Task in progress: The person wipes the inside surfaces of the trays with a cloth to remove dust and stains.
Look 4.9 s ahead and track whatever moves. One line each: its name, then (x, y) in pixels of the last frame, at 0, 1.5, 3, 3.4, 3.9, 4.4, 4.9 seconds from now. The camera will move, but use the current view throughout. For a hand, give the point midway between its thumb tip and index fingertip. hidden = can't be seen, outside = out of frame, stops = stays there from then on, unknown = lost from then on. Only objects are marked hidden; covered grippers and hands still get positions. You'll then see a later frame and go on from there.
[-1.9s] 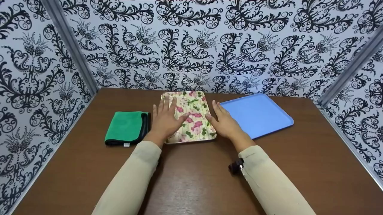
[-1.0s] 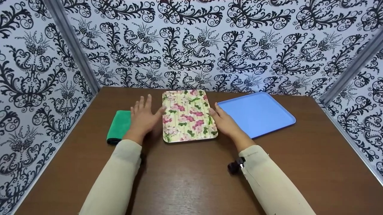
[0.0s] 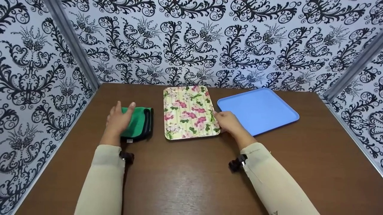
green cloth with black trim: (133, 123) (133, 123) (133, 123) (135, 123) (140, 116) (147, 111) (144, 106)
left hand: (127, 103) (116, 123) (118, 120) (122, 117) (132, 109) (140, 105) (138, 100)

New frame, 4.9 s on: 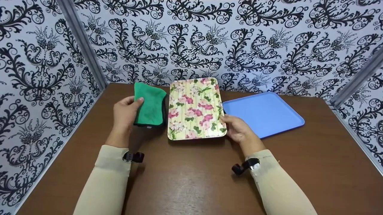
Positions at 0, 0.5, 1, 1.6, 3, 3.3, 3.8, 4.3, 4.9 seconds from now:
floral patterned tray: (196, 108) (195, 107) (197, 102) (203, 98) (205, 97) (203, 97) (197, 98) (199, 98) (200, 96)
green cloth with black trim: (150, 105) (159, 107) (171, 104) (178, 98) (183, 103) (186, 104) (202, 111) (204, 111) (198, 110)
left hand: (143, 99) (159, 103) (176, 113) (183, 112) (192, 116) (197, 120) (212, 126) (210, 129) (201, 128)
right hand: (220, 118) (219, 117) (222, 114) (227, 111) (227, 111) (225, 112) (220, 114) (222, 115) (223, 113)

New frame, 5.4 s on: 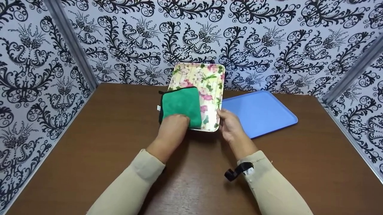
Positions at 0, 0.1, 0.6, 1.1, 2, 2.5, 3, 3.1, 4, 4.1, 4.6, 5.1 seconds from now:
floral patterned tray: (194, 96) (195, 95) (196, 95) (195, 96) (191, 98) (188, 100) (186, 101) stops
green cloth with black trim: (181, 107) (178, 106) (168, 104) (167, 103) (170, 104) (179, 104) (186, 106) (187, 106) (178, 101) (176, 99) (165, 98) (161, 96)
left hand: (184, 126) (182, 125) (175, 121) (176, 120) (180, 115) (189, 117) (197, 120) (198, 120) (186, 119) (183, 117) (175, 111) (172, 108)
right hand: (217, 111) (217, 111) (218, 111) (217, 111) (214, 113) (210, 114) stops

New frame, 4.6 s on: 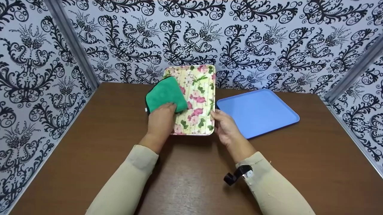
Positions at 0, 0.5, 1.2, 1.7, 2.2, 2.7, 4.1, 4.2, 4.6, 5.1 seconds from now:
green cloth with black trim: (166, 97) (162, 95) (167, 98) (173, 98) (188, 93) (195, 94) (178, 90) (176, 90) (169, 90) (161, 90)
left hand: (176, 110) (173, 108) (179, 108) (186, 109) (201, 103) (206, 107) (186, 105) (184, 104) (177, 104) (170, 103)

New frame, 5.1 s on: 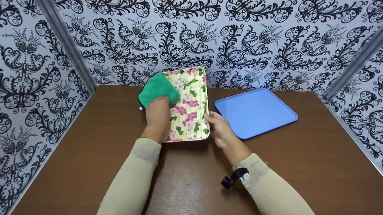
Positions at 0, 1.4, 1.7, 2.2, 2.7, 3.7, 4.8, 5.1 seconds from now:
floral patterned tray: (180, 104) (178, 103) (177, 103) (176, 105) (177, 105) (175, 108) stops
green cloth with black trim: (158, 92) (165, 92) (172, 93) (181, 93) (182, 92) (171, 88) (152, 85) (154, 85)
left hand: (167, 104) (178, 104) (184, 105) (193, 108) (195, 104) (180, 103) (159, 93) (163, 91)
right hand: (204, 116) (202, 117) (201, 118) (200, 118) (201, 118) (200, 119) stops

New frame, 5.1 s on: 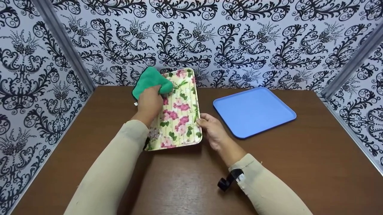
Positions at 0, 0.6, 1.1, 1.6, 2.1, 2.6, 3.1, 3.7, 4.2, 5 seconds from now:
green cloth with black trim: (151, 85) (160, 84) (170, 82) (177, 82) (179, 86) (168, 86) (157, 87) (156, 89) (164, 88) (180, 89)
left hand: (161, 91) (171, 90) (180, 90) (188, 93) (187, 98) (176, 99) (165, 99) (164, 97) (173, 97) (188, 100)

